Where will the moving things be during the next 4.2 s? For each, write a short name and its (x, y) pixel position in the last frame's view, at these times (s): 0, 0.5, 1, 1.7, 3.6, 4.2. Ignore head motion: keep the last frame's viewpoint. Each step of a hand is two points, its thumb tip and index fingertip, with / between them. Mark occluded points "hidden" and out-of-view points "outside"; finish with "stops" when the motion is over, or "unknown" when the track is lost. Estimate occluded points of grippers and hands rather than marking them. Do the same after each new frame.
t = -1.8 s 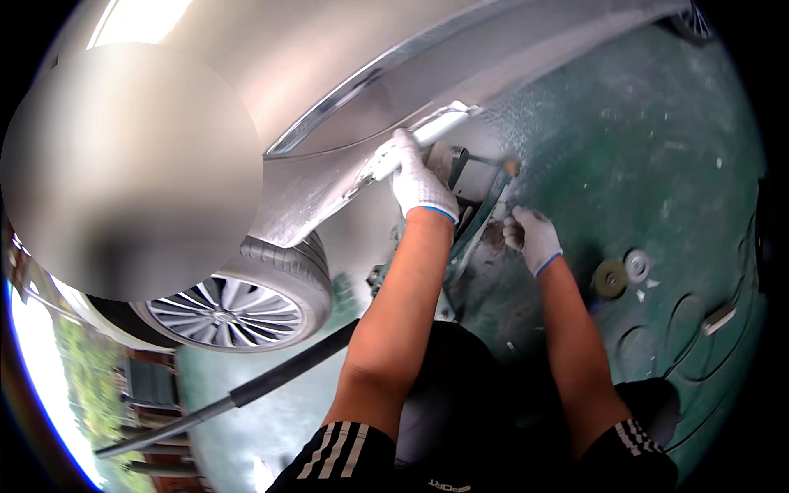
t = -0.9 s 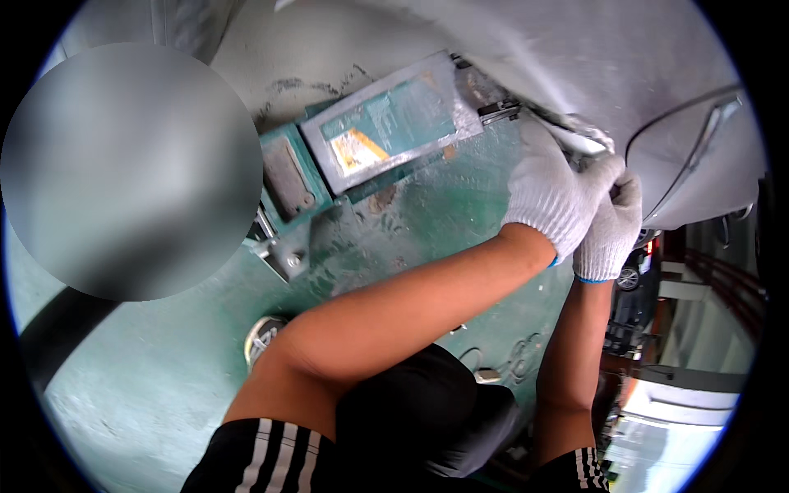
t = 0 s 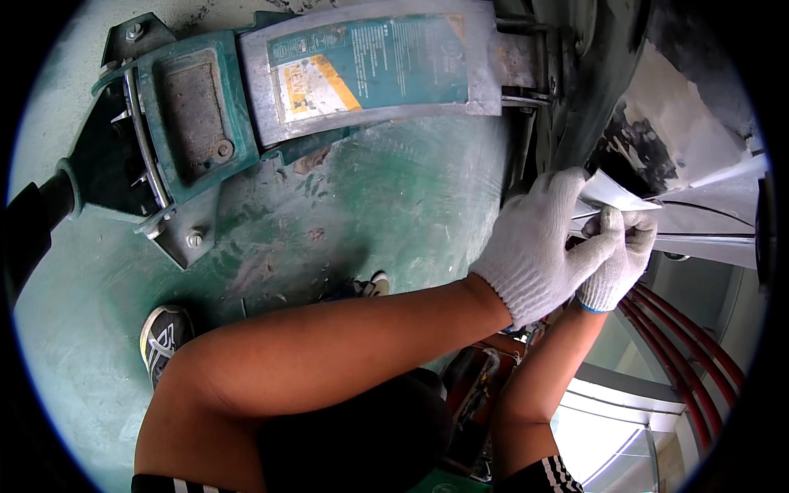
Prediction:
white sheet-metal patch: (610, 195) (613, 212) (620, 185) (620, 176) (594, 174) (591, 144)
left hand: (601, 241)/(578, 176) (606, 260)/(592, 190) (611, 232)/(579, 148) (604, 192)/(572, 144) (621, 181)/(582, 145) (631, 164)/(569, 139)
right hand: (613, 205)/(620, 214) (613, 215)/(624, 212) (613, 206)/(622, 218) (613, 203)/(645, 205) (588, 219)/(600, 218) (604, 169)/(577, 132)

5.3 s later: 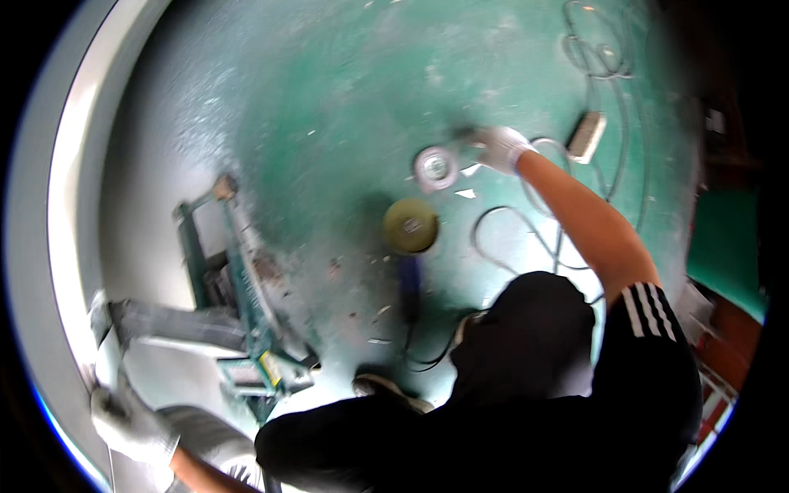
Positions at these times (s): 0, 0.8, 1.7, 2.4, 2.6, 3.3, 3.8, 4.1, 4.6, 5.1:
left hand: (115, 375)/(101, 382) (117, 352)/(89, 374) stops
right hand: (488, 150)/(482, 141) (344, 131)/(351, 127) (123, 334)/(119, 329) (125, 331)/(123, 331) (122, 333)/(124, 335) (122, 341)/(122, 340) (122, 335)/(126, 336) (121, 334)/(123, 335) (119, 332)/(116, 340) (122, 336)/(121, 347)

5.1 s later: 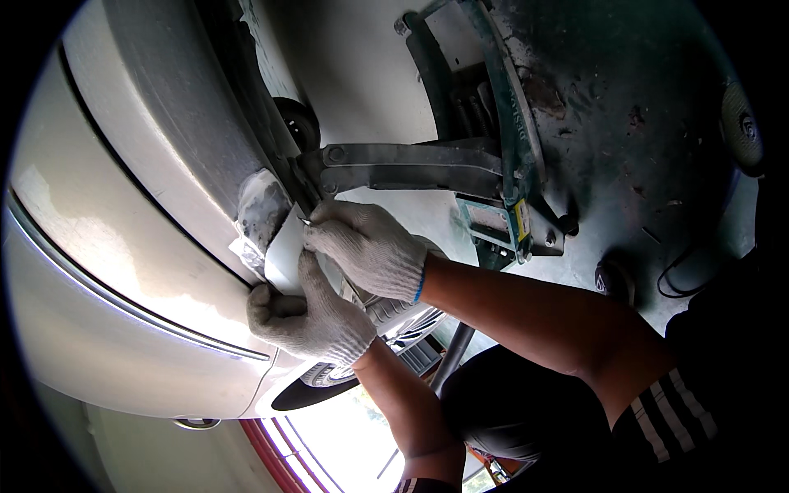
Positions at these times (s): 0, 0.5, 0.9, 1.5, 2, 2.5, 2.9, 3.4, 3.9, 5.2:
white sheet-metal patch: (287, 251) (293, 252) (308, 264) (304, 286) (291, 255) (286, 244) (284, 248) (280, 252) (336, 216) (318, 267)
thin metal scribe: (304, 222) (313, 196) (331, 227) hidden hidden hidden hidden hidden hidden hidden
left hand: (303, 253)/(265, 285) (302, 257)/(273, 284) (312, 277)/(275, 286) (314, 301)/(271, 300) (299, 267)/(272, 283) (296, 255)/(265, 277) (296, 255)/(266, 282) (308, 257)/(259, 268) (305, 227)/(332, 176) (283, 272)/(306, 201)
right hand: (312, 229)/(312, 238) (317, 210)/(313, 216) (340, 246)/(336, 243) (337, 285)/(334, 263) (321, 235)/(313, 213) (320, 231)/(310, 205) (324, 248)/(307, 213) (315, 262)/(284, 224) (318, 234)/(315, 185) (368, 295)/(376, 275)

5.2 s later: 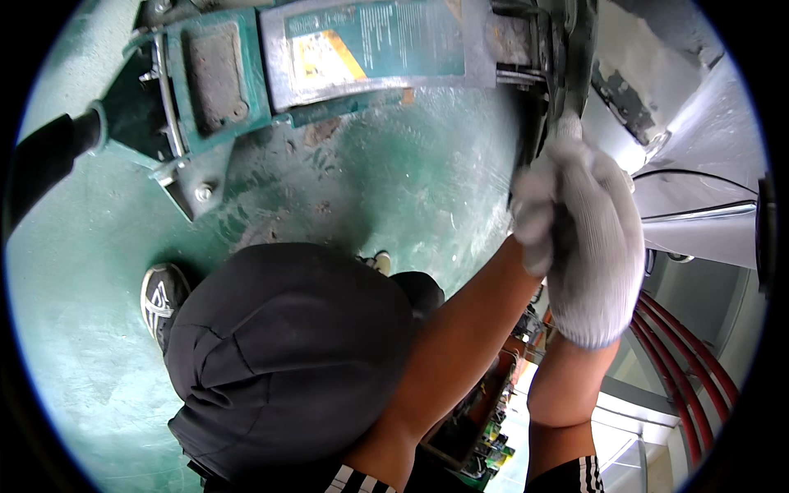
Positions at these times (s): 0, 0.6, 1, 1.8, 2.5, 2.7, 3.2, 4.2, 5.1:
white sheet-metal patch: (613, 136) (621, 150) (601, 157) (611, 172) (606, 191) (593, 214) (514, 255) (448, 280) (469, 268)
left hand: (619, 178)/(577, 112) (622, 182)/(576, 119) (620, 179)/(570, 133) (612, 197)/(588, 187) (618, 217)/(571, 157) (594, 246)/(564, 193) (478, 272)/(442, 223) (453, 271)/(461, 255) (487, 256)/(485, 235)
right hand: (585, 161)/(555, 154) (611, 148)/(584, 132) (632, 177)/(619, 159) (638, 199)/(624, 185) (636, 236)/(625, 224) (608, 263)/(604, 247) (534, 278)/(529, 267) (338, 307)/(339, 297) (342, 265)/(325, 260)

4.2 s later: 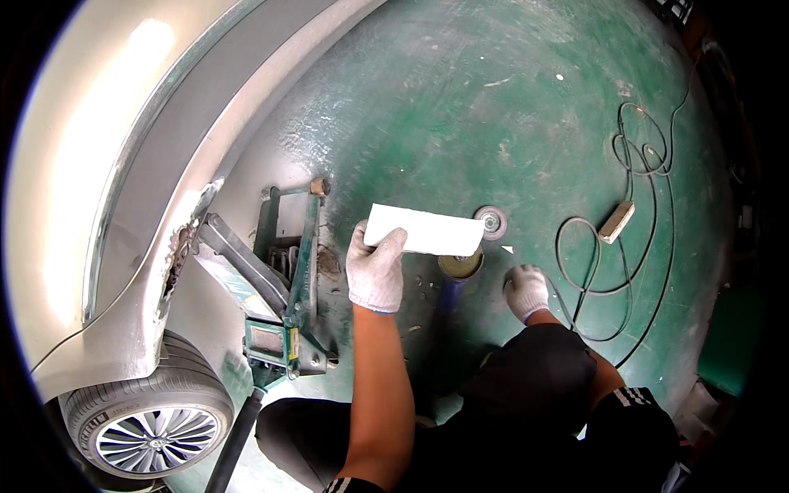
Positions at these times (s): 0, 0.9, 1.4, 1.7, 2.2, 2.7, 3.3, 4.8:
white sheet-metal patch: (423, 232) (377, 233) (348, 238) (355, 286) (381, 276) (228, 208) (236, 203) (249, 199)
blue angle grinder: (452, 293) (459, 283) (486, 205) (427, 130) (463, 131) (412, 226) (413, 237) (414, 229)
left hand: (398, 235)/(385, 219) (334, 240)/(335, 217) (337, 167)/(343, 170) (421, 250)/(391, 229) (422, 224)/(398, 215) (171, 190)/(170, 197) (187, 177)/(185, 184) (209, 165)/(207, 174)
right hand: (512, 286)/(509, 276) (451, 277)/(451, 281) (478, 197)/(471, 173) (423, 81)/(411, 98) (445, 104)/(459, 110) (400, 240)/(413, 220) (400, 254)/(415, 215) (406, 249)/(419, 216)

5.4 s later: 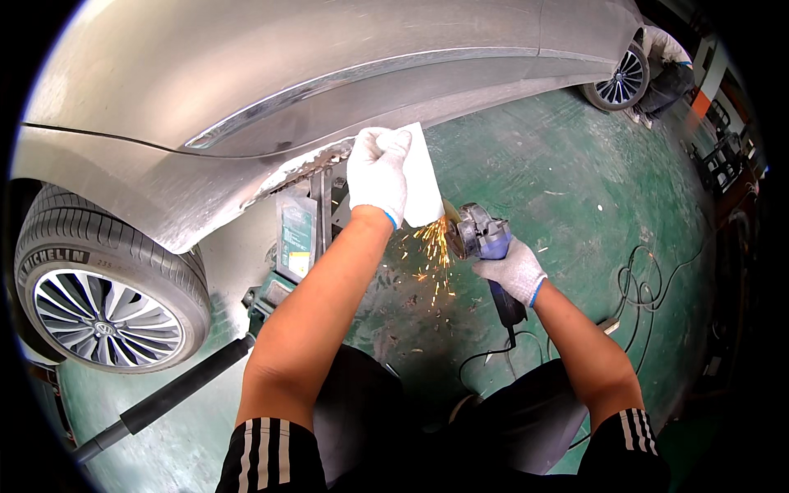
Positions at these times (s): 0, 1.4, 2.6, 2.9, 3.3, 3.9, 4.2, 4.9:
white sheet-metal patch: (417, 175) (418, 178) (511, 140) (509, 142) (513, 143) (516, 143) (513, 149) (477, 130)
blue angle grinder: (493, 254) (495, 255) (556, 237) (552, 234) (553, 234) (552, 235) (551, 232) (533, 226)
left hand: (406, 133)/(397, 137) (401, 141)/(392, 143) (513, 113)/(508, 101) (514, 114)/(511, 107) (522, 115)/(517, 111) (526, 117)/(520, 113) (522, 122)/(516, 116) (460, 101)/(449, 92)
right hand: (476, 267)/(487, 252) (480, 264)/(492, 255) (539, 243)/(549, 225) (535, 241)/(544, 226) (535, 242)/(545, 228) (534, 242)/(544, 229) (532, 239)/(541, 226) (525, 241)/(544, 230)

